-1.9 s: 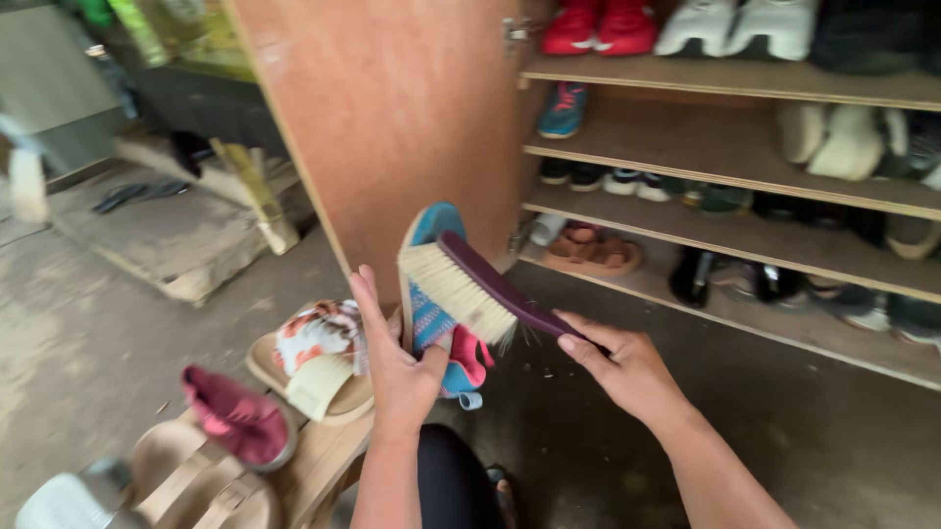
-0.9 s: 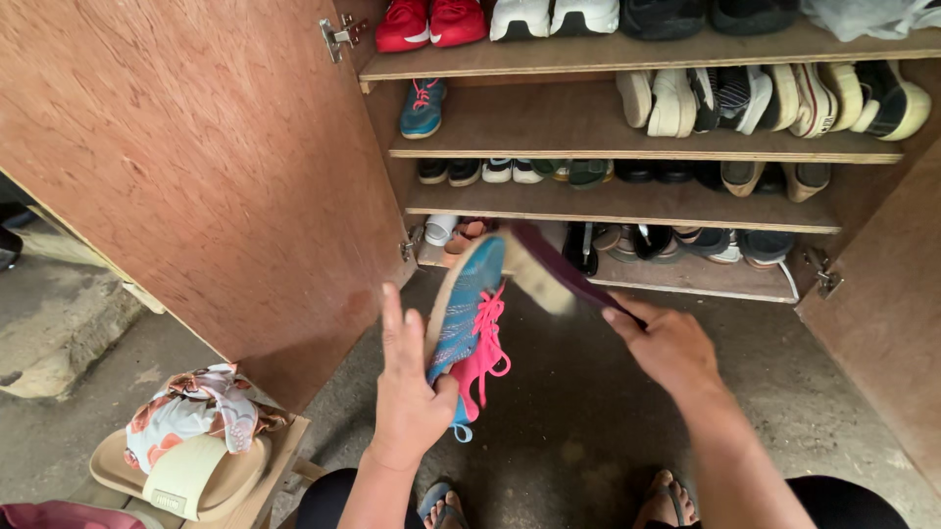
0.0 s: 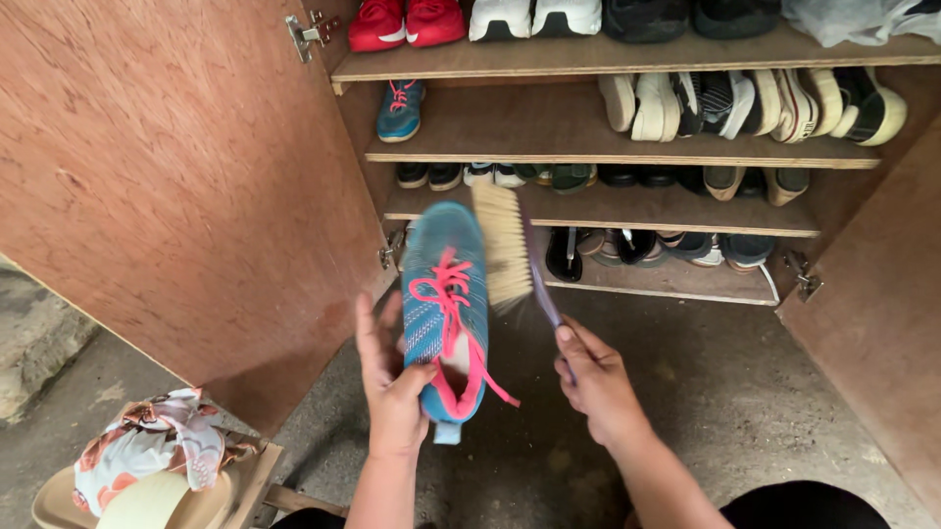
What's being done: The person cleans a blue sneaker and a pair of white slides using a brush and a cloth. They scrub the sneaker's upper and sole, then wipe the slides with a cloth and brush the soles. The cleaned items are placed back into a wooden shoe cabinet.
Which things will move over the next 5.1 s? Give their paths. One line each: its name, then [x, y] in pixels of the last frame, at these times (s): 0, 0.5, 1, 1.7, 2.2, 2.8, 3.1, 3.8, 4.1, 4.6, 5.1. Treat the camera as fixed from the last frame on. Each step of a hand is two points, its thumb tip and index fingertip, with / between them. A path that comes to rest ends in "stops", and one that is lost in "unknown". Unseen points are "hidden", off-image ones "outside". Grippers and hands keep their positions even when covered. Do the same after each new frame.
blue sneaker with pink laces: [445, 313] [417, 317] [403, 327] [327, 349] [282, 358] [326, 348] [350, 344] [307, 356] [359, 357] [313, 347] [300, 333]
purple hand brush: [518, 262] [475, 322] [432, 255] [368, 321] [376, 309] [425, 357] [447, 252] [408, 354] [394, 277] [444, 357] [453, 379]
left hand: [430, 367]/[366, 292] [425, 339]/[350, 292] [415, 343]/[325, 303] [334, 367]/[231, 345] [279, 388]/[179, 369] [311, 373]/[248, 345] [328, 362]/[274, 328] [275, 364]/[264, 331] [317, 354]/[309, 316] [291, 368]/[259, 340] [300, 356]/[233, 340]
right hand: [564, 336]/[552, 321] [537, 402]/[538, 365] [516, 333]/[519, 297] [458, 380]/[450, 339] [472, 372]/[465, 326] [499, 411]/[494, 378] [506, 339]/[508, 309] [495, 417]/[488, 377] [467, 358]/[468, 316] [520, 420]/[516, 383] [524, 426]/[520, 385]

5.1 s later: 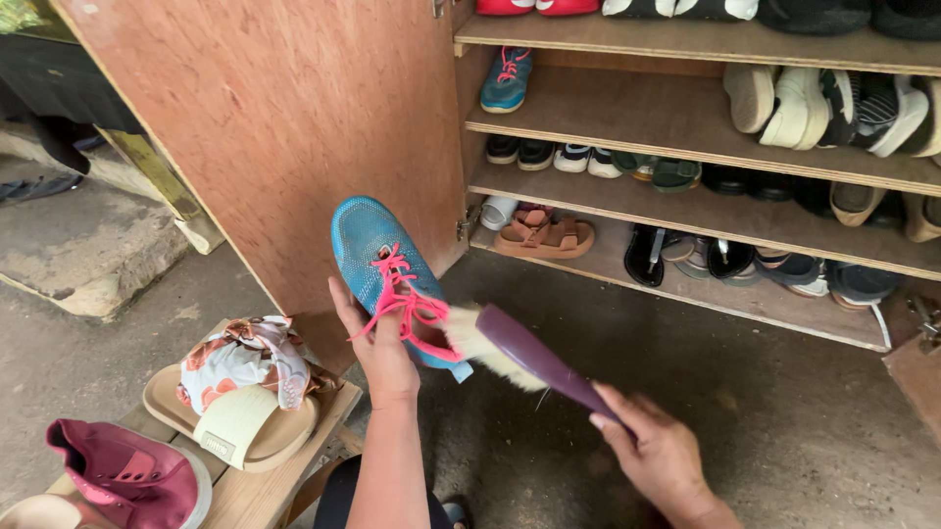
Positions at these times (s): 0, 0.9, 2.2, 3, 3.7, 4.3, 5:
blue sneaker with pink laces: [393, 282] [432, 283] [458, 297] [421, 270] [417, 274] [430, 270] [507, 333]
purple hand brush: [526, 357] [509, 366] [528, 353] [482, 349] [500, 358] [497, 325] [504, 264]
left hand: [392, 303]/[331, 277] [438, 307]/[351, 273] [440, 303]/[390, 259] [417, 295]/[370, 273] [396, 289]/[372, 278] [427, 292]/[395, 274] [461, 294]/[418, 278]
right hand: [593, 418]/[595, 377] [584, 419]/[575, 376] [598, 404]/[586, 360] [557, 426]/[554, 376] [565, 430]/[570, 390] [559, 409]/[565, 378] [562, 350]/[569, 302]

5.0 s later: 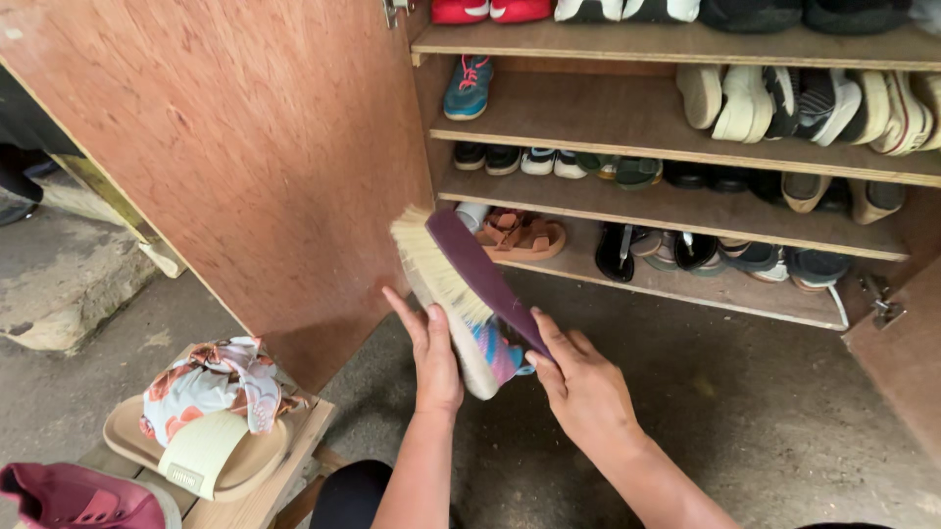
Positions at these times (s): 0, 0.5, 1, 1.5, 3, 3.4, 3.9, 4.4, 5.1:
blue sneaker with pink laces: [479, 344] [405, 300] [456, 314] [487, 329] [407, 308] [408, 307] [443, 329] [485, 348] [468, 366]
purple hand brush: [470, 276] [507, 378] [511, 348] [512, 299] [524, 386] [475, 384] [517, 342] [546, 291] [530, 335]
left hand: [430, 309]/[388, 294] [405, 308]/[344, 299] [452, 332]/[381, 288] [487, 340]/[422, 287] [380, 308]/[345, 291] [371, 312]/[346, 297] [394, 309]/[385, 286] [445, 315]/[429, 286] [426, 315]/[465, 311]
right hand: [533, 359]/[536, 310] [577, 442]/[571, 390] [568, 413]/[567, 367] [577, 373]/[576, 332] [599, 422]/[584, 387] [546, 438]/[539, 397] [564, 420]/[565, 377] [596, 372]/[602, 337] [590, 408]/[589, 366]

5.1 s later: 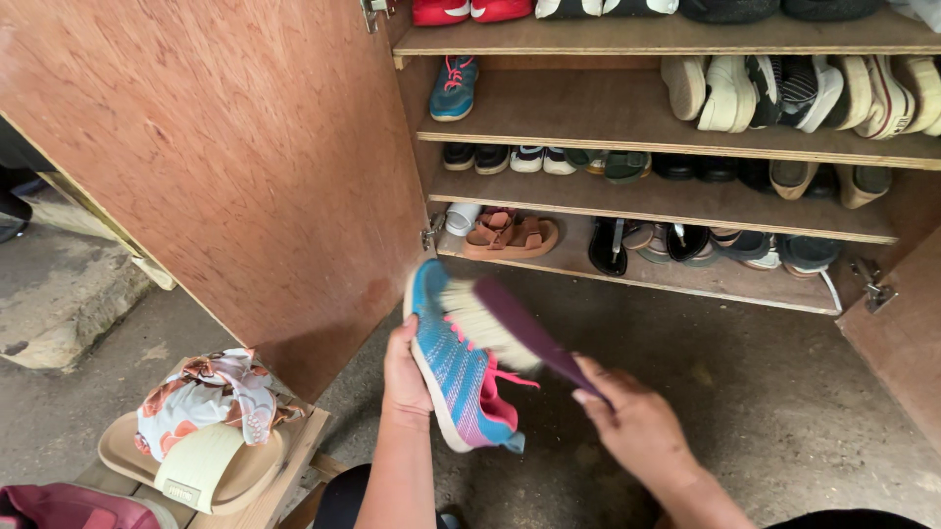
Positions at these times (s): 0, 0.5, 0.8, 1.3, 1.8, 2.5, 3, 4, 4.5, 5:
blue sneaker with pink laces: [457, 361] [467, 372] [405, 356] [488, 341] [549, 314] [493, 135] [498, 115] [496, 82] [495, 73] [499, 81]
purple hand brush: [518, 328] [516, 316] [529, 398] [566, 309] [659, 229] [618, 163] [581, 193] [555, 154] [560, 146] [571, 156]
left hand: [411, 313]/[451, 306] [424, 313]/[454, 307] [355, 312]/[394, 304] [417, 309]/[406, 279] [452, 274]/[441, 247] [454, 177]/[439, 167] [496, 162]/[475, 139] [507, 190]/[497, 140] [514, 131]/[510, 93] [500, 121]/[511, 105]
right hand: [581, 397]/[578, 355] [575, 391]/[580, 354] [586, 454]/[572, 408] [569, 410]/[559, 404] [654, 320]/[640, 317] [614, 250]/[629, 228] [592, 261]/[601, 228] [604, 217]/[610, 182] [604, 212]/[614, 177] [610, 222]/[619, 188]

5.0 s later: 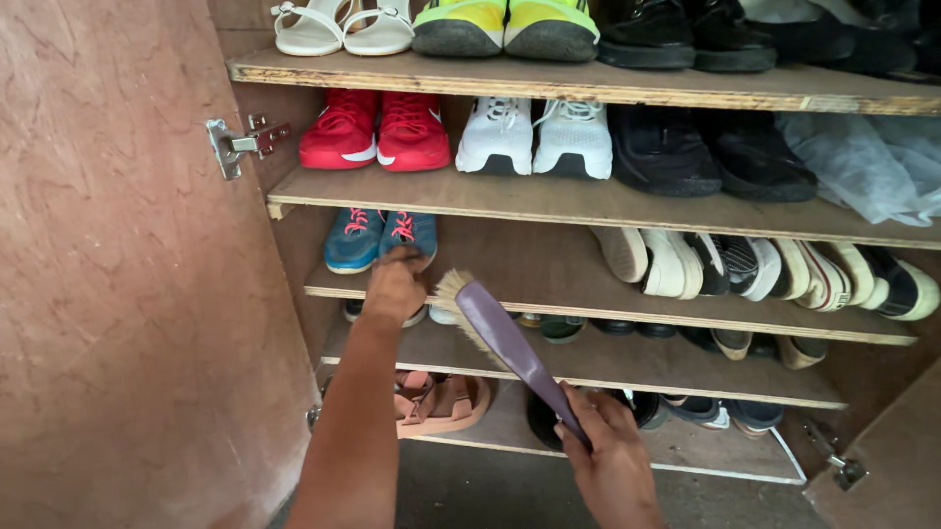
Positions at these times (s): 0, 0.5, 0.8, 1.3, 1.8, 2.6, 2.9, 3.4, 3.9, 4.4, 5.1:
blue sneaker with pink laces: [410, 240] [414, 244] [389, 285] stops
purple hand brush: [504, 341] [494, 351] [475, 387] outside outside outside outside hidden outside outside outside
left hand: [414, 277]/[427, 258] [408, 296]/[417, 249] [404, 400]/[393, 352] outside outside outside outside unknown
right hand: [562, 429]/[568, 385] [555, 442]/[560, 396] [547, 476]/[548, 429] outside outside outside outside outside outside outside outside

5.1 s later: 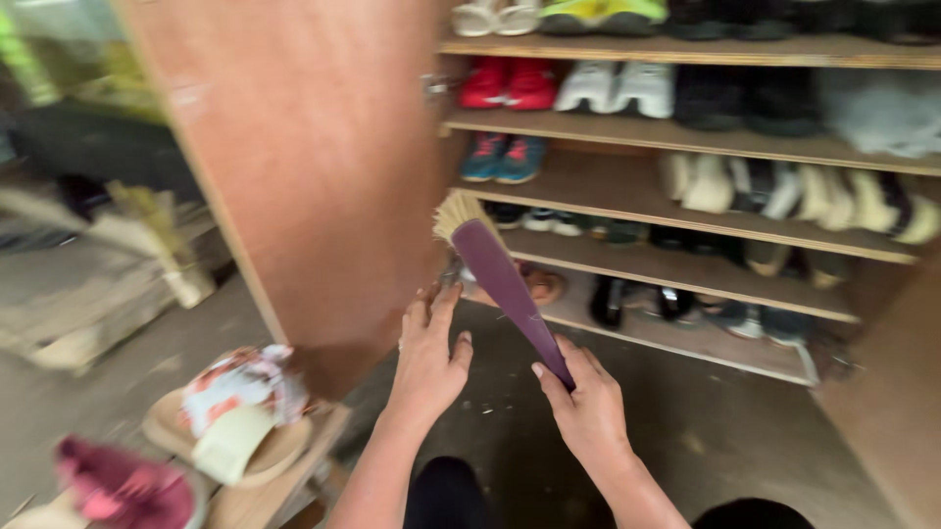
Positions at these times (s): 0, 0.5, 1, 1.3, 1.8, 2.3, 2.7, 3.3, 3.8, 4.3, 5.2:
purple hand brush: [498, 281] [684, 293] [713, 274] [721, 267] [779, 246] [819, 227] [748, 221] [625, 204] [321, 305] [94, 522] [142, 470]
left hand: [465, 337]/[454, 282] [632, 334]/[644, 281] [662, 304]/[674, 251] [685, 302]/[701, 246] [738, 294]/[762, 226] [777, 312]/[809, 221] [731, 296]/[752, 207] [628, 295]/[637, 205] [310, 419]/[257, 343] outside outside
right hand: [539, 369]/[553, 337] [692, 389]/[713, 366] [715, 368]/[746, 350] [700, 357]/[732, 329] [752, 359]/[787, 333] [786, 359]/[828, 329] [729, 337]/[764, 309] [633, 326]/[651, 288] [372, 426]/[384, 374] outside/[226, 520] outside/[218, 464]

